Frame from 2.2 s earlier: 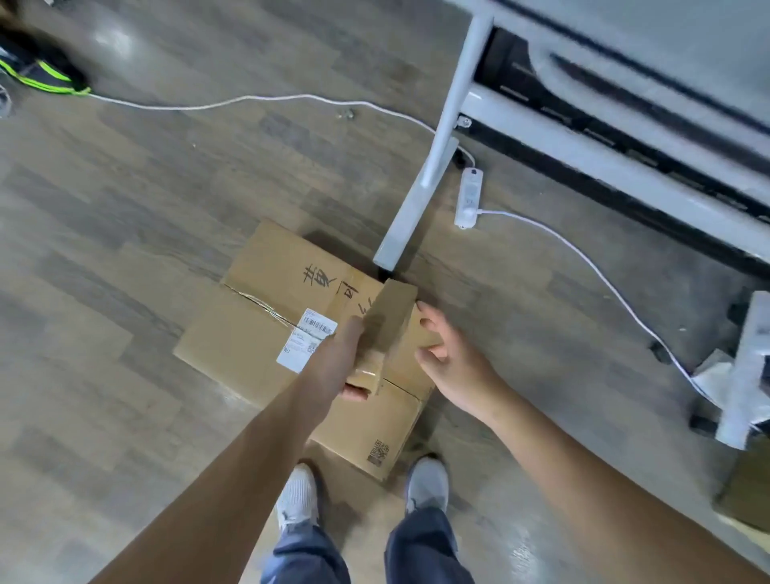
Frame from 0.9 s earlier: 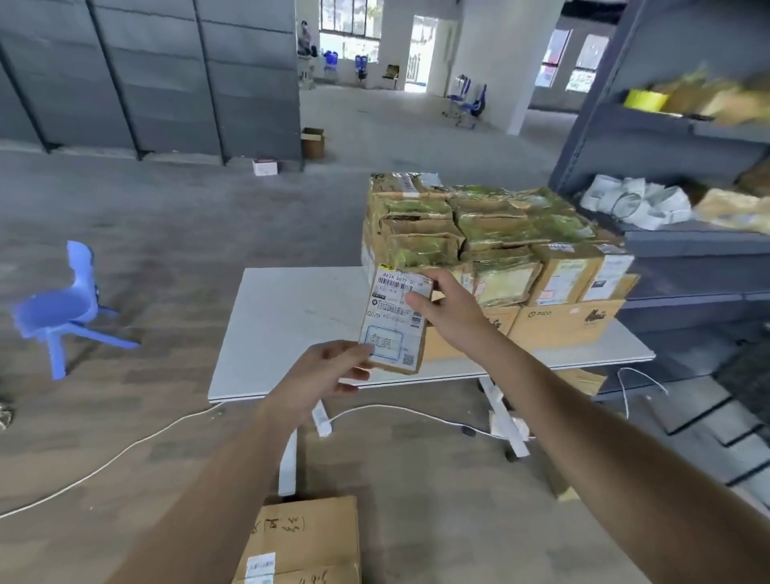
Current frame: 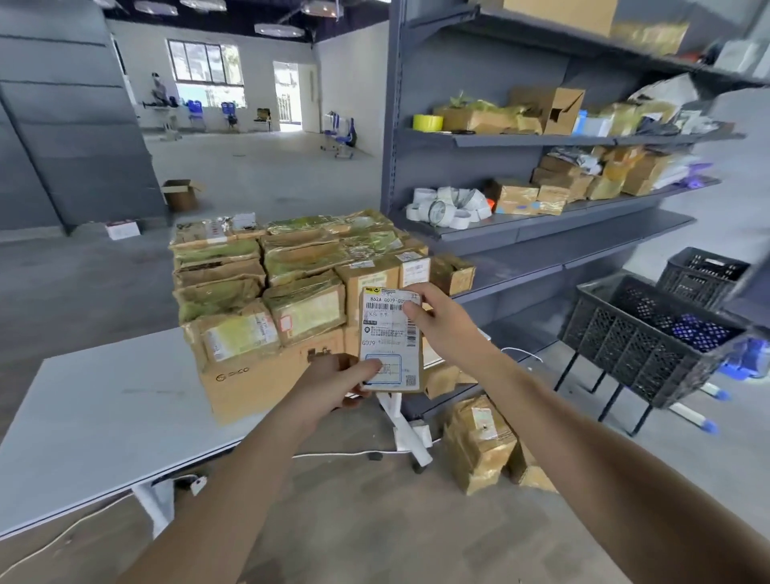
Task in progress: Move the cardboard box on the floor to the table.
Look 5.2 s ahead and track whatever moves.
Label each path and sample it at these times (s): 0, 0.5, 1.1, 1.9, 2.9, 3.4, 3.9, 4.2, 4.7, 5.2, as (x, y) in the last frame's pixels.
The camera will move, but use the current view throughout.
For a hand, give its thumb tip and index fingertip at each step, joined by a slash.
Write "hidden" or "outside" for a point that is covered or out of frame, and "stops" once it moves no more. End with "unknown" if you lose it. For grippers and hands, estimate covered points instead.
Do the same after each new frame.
small flat cardboard box with white shipping label: (391, 340) (500, 318) (474, 263) (437, 264) stops
left hand: (379, 361)/(378, 368) (490, 339)/(483, 343) (465, 275)/(457, 261) (422, 265)/(421, 254) (422, 269)/(418, 254) (433, 270)/(416, 244) (438, 266)/(416, 242) (434, 269)/(416, 244) (420, 242)/(402, 237) (417, 242)/(400, 244)
right hand: (404, 301)/(402, 294) (511, 284)/(499, 281) (477, 255)/(474, 237) (439, 259)/(429, 246) (434, 277)/(423, 244) (433, 278)/(424, 264) (443, 263)/(429, 257) (440, 254)/(432, 255) (421, 250)/(417, 259) (414, 269)/(407, 273)

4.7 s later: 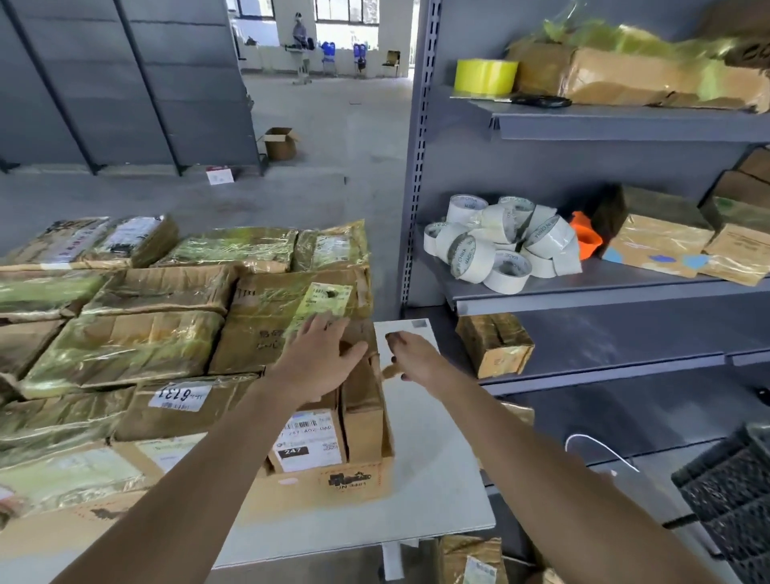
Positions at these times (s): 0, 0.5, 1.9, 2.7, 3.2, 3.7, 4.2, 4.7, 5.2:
left hand: (364, 341)/(349, 314) (362, 338)/(345, 323) (345, 309)/(330, 292) (111, 359)/(117, 335) outside outside (40, 322)/(53, 291) (51, 287)/(59, 282) (125, 296)/(123, 265)
right hand: (391, 335)/(382, 350) (378, 361)/(368, 363) (357, 274)/(364, 295) (192, 301)/(220, 280) outside/(44, 312) (86, 264)/(98, 257) (122, 262)/(131, 267) (122, 249)/(123, 245) (174, 258)/(187, 274)

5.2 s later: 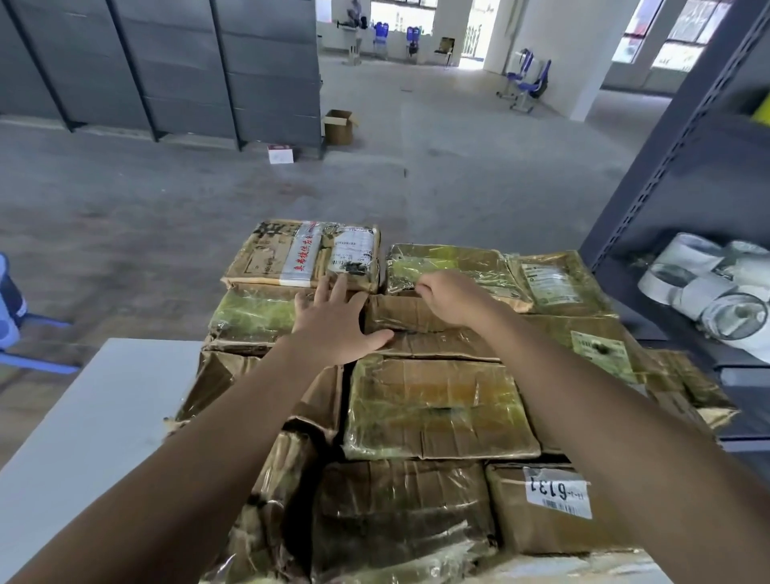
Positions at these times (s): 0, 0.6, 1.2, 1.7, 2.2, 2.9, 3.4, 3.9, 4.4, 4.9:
left hand: (390, 331)/(364, 289) (370, 309)/(350, 273) (356, 304)/(340, 271) (355, 302)/(338, 269) (329, 321)/(313, 281) (150, 458)/(159, 419) (142, 459)/(191, 439) (163, 439)/(215, 439) (194, 383)/(220, 380) (196, 400)/(226, 391)
right hand: (419, 286)/(429, 305) (410, 283)/(411, 290) (415, 286)/(408, 284) (409, 282)/(403, 292) (384, 297)/(394, 316) (225, 433)/(248, 397) (189, 461)/(215, 403) (202, 443)/(232, 399) (228, 352)/(252, 315) (237, 358)/(258, 318)

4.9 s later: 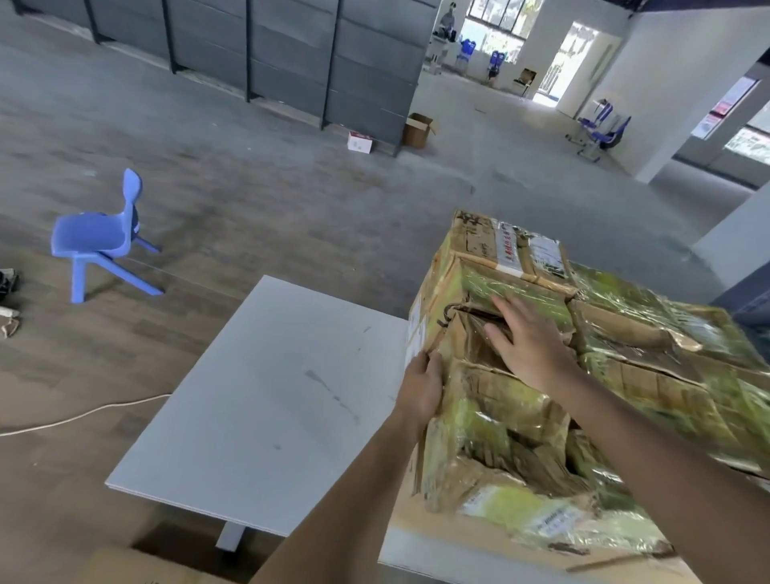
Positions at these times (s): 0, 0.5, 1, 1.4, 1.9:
left hand: (436, 349)/(439, 349) (474, 362)/(481, 366) (476, 397)/(477, 380) (507, 392)/(505, 343) (598, 510)/(604, 461)
right hand: (487, 324)/(494, 295) (509, 348)/(504, 325) (521, 398)/(516, 359) (560, 400)/(551, 366) (676, 456)/(657, 446)

